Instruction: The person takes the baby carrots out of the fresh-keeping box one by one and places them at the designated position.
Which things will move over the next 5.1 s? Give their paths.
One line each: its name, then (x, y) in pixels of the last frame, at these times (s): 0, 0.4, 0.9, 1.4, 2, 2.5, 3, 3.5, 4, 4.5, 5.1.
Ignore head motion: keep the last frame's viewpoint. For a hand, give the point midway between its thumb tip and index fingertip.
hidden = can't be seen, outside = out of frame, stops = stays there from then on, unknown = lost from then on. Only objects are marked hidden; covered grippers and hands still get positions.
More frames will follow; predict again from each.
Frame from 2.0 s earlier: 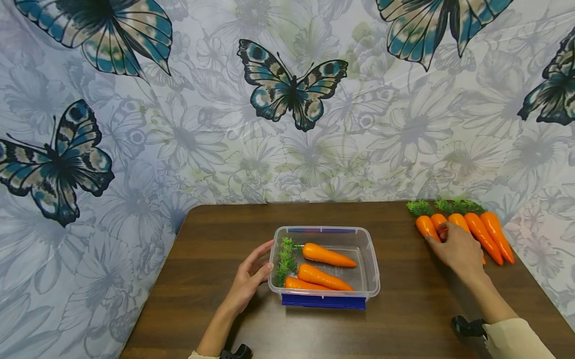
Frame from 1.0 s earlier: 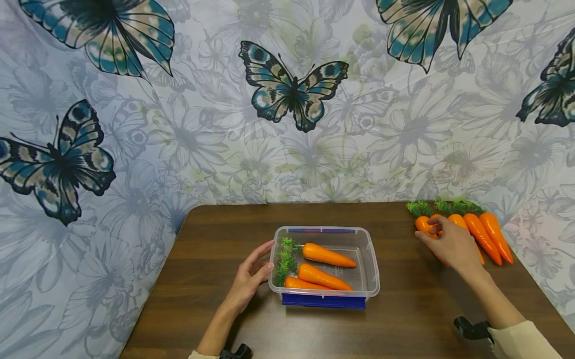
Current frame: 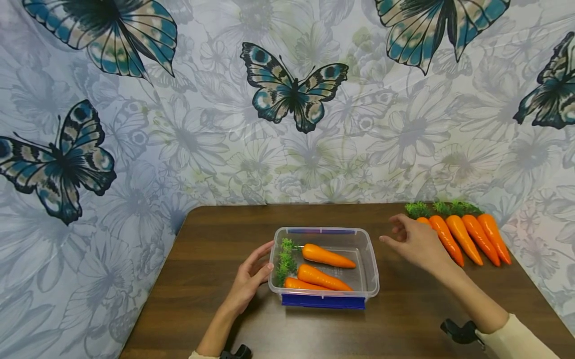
orange carrot with green leaves: (326, 257) (326, 257) (326, 257) (326, 257) (326, 257) (326, 257) (326, 257) (327, 256) (328, 256) (332, 253) (339, 244)
right hand: (376, 230) (362, 231) (347, 235) (336, 239) (328, 239) (319, 244) (313, 249) (311, 254) (312, 253) (316, 248) (324, 237)

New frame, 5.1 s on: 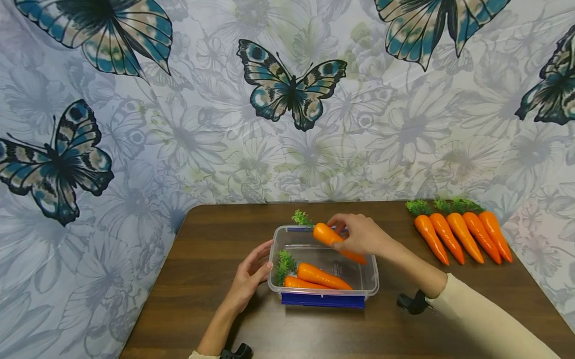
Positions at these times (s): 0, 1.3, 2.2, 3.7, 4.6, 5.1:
orange carrot with green leaves: (338, 243) (375, 234) (400, 240) (414, 242) stops
right hand: (322, 236) (361, 223) (388, 228) (404, 230) (396, 226) (373, 230)

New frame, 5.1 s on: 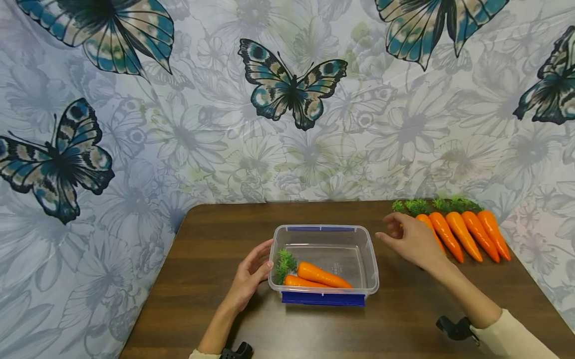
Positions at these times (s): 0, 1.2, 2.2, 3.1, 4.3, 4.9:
orange carrot with green leaves: (323, 276) (323, 276) (323, 276) (322, 276) (327, 268) (335, 255)
right hand: (373, 229) (333, 246) (310, 267) (305, 274) (308, 262) (318, 248)

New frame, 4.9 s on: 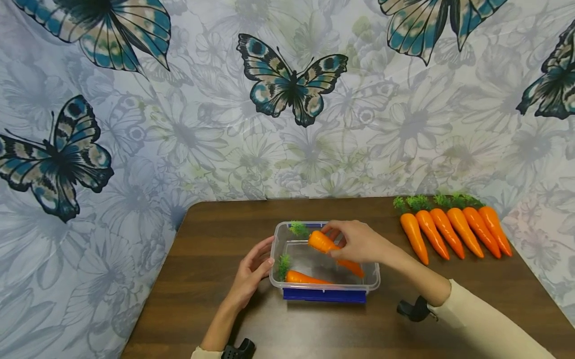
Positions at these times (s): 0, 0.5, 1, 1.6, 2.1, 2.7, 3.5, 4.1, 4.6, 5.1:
orange carrot with green leaves: (335, 252) (352, 242) (375, 238) (390, 236) (397, 242) (400, 243) (403, 240) stops
right hand: (318, 245) (335, 232) (359, 226) (375, 223) (383, 229) (388, 231) (392, 229) (392, 227) (392, 225) (379, 224)

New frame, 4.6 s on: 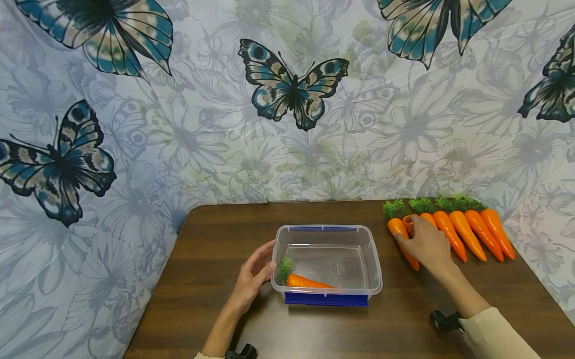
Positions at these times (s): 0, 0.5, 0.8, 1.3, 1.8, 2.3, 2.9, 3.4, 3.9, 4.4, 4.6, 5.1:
orange carrot with green leaves: (309, 284) (309, 284) (309, 284) (309, 284) (309, 284) (309, 284) (309, 284) (309, 284) (309, 284) (310, 284) (314, 281) (319, 275)
right hand: (393, 228) (380, 227) (370, 229) (356, 232) (336, 242) (322, 251) (306, 268) (300, 277) (300, 281) (298, 283) (298, 280) (301, 271)

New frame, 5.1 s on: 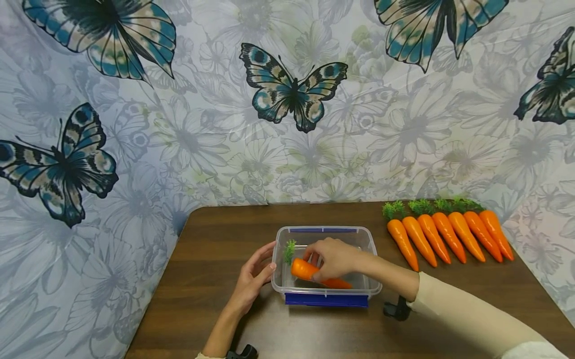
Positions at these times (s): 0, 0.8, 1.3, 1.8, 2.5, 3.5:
orange carrot with green leaves: (319, 276) (338, 262) (352, 254) (372, 242) (390, 242) (390, 246)
right hand: (301, 271) (320, 255) (336, 243) (356, 230) (375, 228) (377, 230)

